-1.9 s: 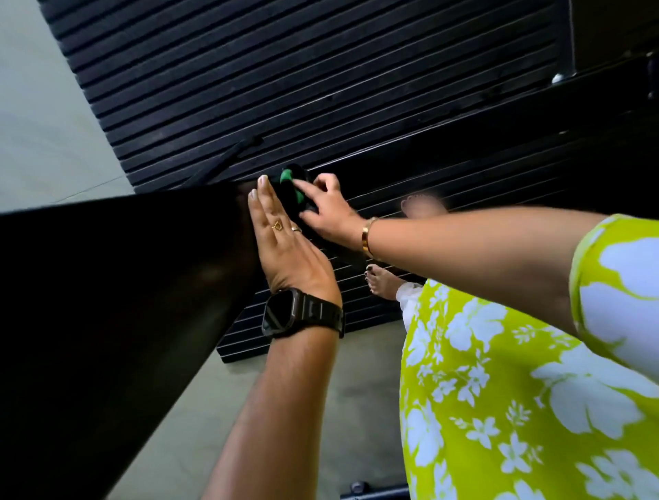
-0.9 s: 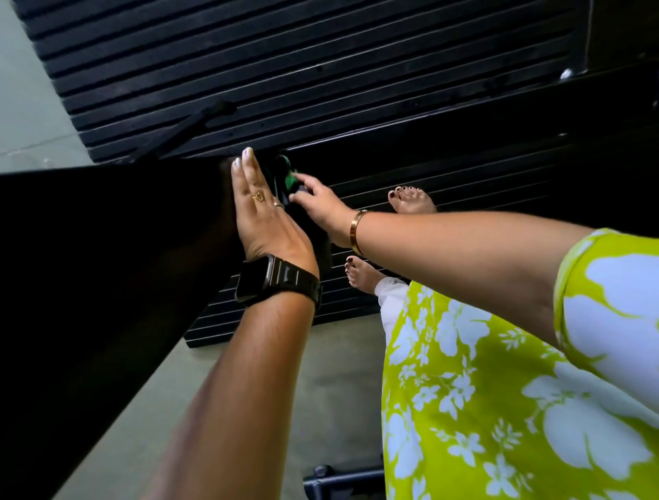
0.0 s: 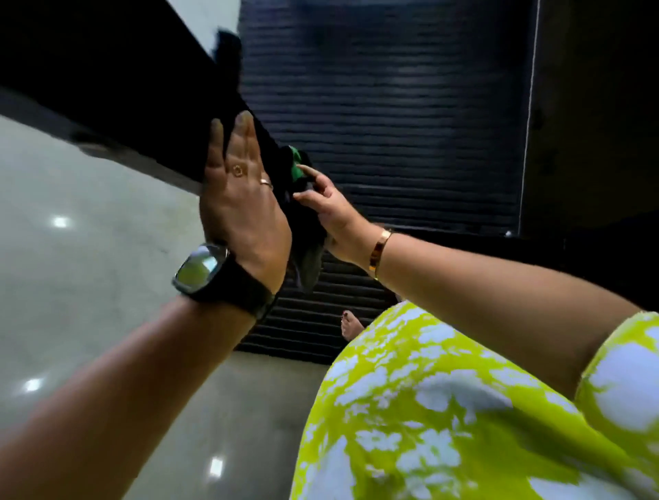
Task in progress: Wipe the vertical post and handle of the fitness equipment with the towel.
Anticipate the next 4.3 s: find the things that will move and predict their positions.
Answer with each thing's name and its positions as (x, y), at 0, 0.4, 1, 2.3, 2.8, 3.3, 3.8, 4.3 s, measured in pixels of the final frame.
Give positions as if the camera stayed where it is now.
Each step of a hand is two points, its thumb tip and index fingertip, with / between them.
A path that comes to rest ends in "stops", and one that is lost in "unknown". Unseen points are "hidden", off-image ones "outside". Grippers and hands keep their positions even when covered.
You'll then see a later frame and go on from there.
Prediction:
black and green towel: (302, 206) (204, 129) hidden hidden hidden hidden hidden hidden
right hand: (295, 198)/(294, 171) (188, 97)/(163, 3) unknown

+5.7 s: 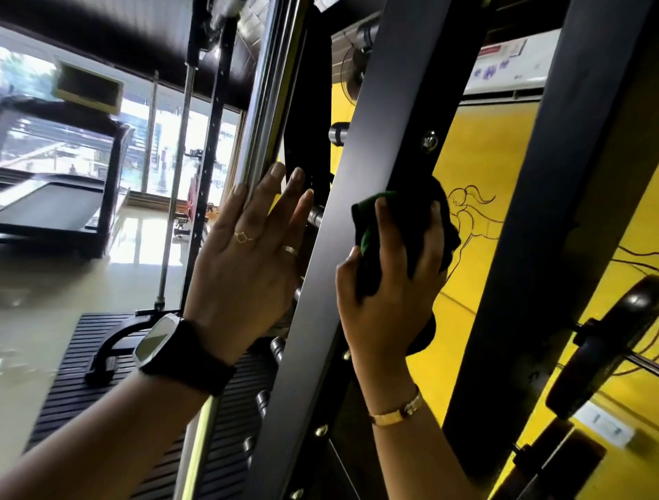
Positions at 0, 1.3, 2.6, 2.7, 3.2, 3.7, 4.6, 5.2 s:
black and green towel: (404, 237) (318, 448) (323, 443) (336, 419) outside (318, 439) (301, 473) outside
left hand: (301, 235)/(305, 181) (259, 373)/(271, 334) (238, 439)/(263, 405) (232, 447)/(262, 413) (222, 480)/(241, 440) (217, 478)/(219, 440) outside/(224, 474) outside
right hand: (356, 244)/(385, 203) (282, 458)/(304, 419) (291, 450)/(323, 410) (304, 424)/(341, 392) outside/(292, 464) (286, 464)/(305, 410) outside/(284, 456) outside

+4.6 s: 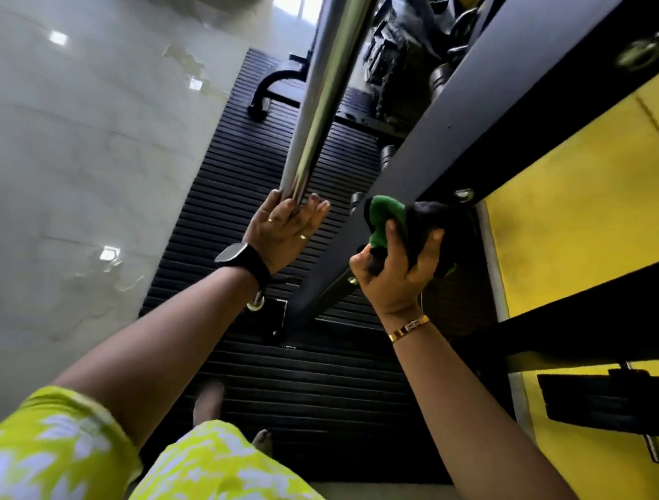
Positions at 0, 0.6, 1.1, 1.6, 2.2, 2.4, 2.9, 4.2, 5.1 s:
black and green towel: (407, 232) (362, 273) (333, 301) (316, 317) (279, 317) (286, 286) (293, 306) (589, 36) hidden
left hand: (313, 219)/(328, 194) (298, 244)/(320, 233) unknown
right hand: (364, 240)/(397, 204) (329, 279)/(332, 258) unknown

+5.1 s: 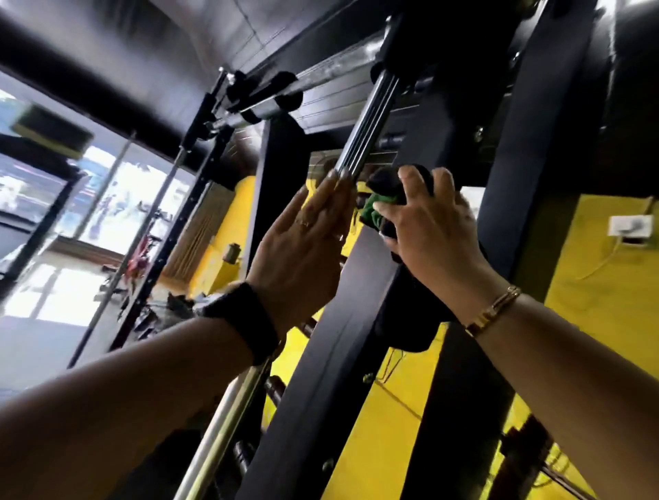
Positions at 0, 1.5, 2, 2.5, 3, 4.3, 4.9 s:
black and green towel: (404, 232) (434, 234) (418, 255) (383, 343) (384, 332) (315, 453) outside
left hand: (333, 247)/(349, 184) (327, 242)/(343, 180) (306, 282)/(329, 225) (301, 294)/(319, 241) (288, 329)/(303, 273) (228, 452)/(241, 404) outside/(212, 465)
right hand: (388, 237)/(385, 202) (349, 222)/(364, 171) (377, 242)/(390, 193) (320, 369)/(329, 321) (302, 324)/(324, 270) (270, 453)/(281, 390) outside

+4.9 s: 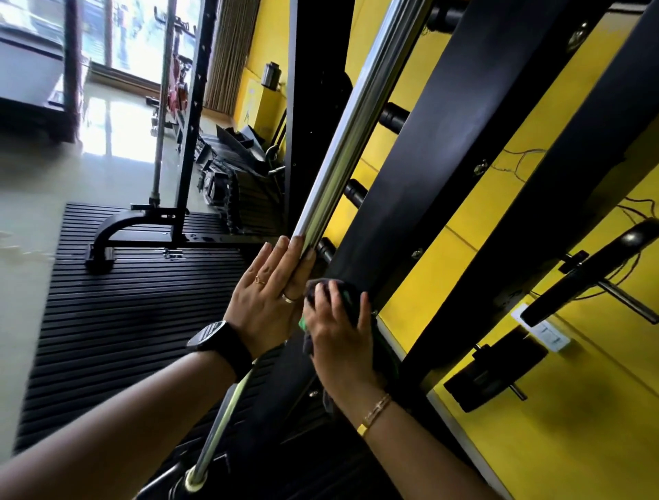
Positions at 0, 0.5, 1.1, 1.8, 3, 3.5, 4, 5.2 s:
black and green towel: (342, 314) (336, 342) (318, 334) (317, 346) (269, 397) (258, 411) (253, 401) hidden
left hand: (306, 283)/(310, 245) (302, 288)/(302, 260) (291, 307)/(290, 281) (277, 328)/(283, 303) (256, 366)/(254, 349) (252, 384)/(245, 369) (243, 396)/(240, 381) (225, 425)/(215, 420)
right hand: (321, 337)/(313, 299) (286, 332)/(292, 303) (297, 320)/(302, 306) (285, 337)/(289, 312) (281, 433)/(277, 416) (255, 437)/(253, 415) (252, 426)/(252, 405) (230, 466)/(227, 447)

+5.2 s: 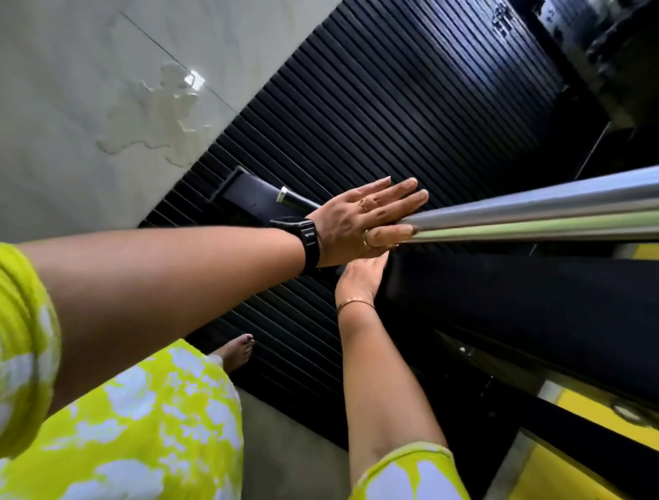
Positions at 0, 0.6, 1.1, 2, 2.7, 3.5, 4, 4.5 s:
black and green towel: hidden (323, 297) (237, 249) outside outside outside outside outside
left hand: (400, 234)/(413, 214) (292, 237)/(309, 211) (141, 126)/(172, 126) unknown
right hand: (354, 266)/(367, 249) (337, 321)/(344, 285) (244, 252)/(276, 214) outside outside outside outside outside

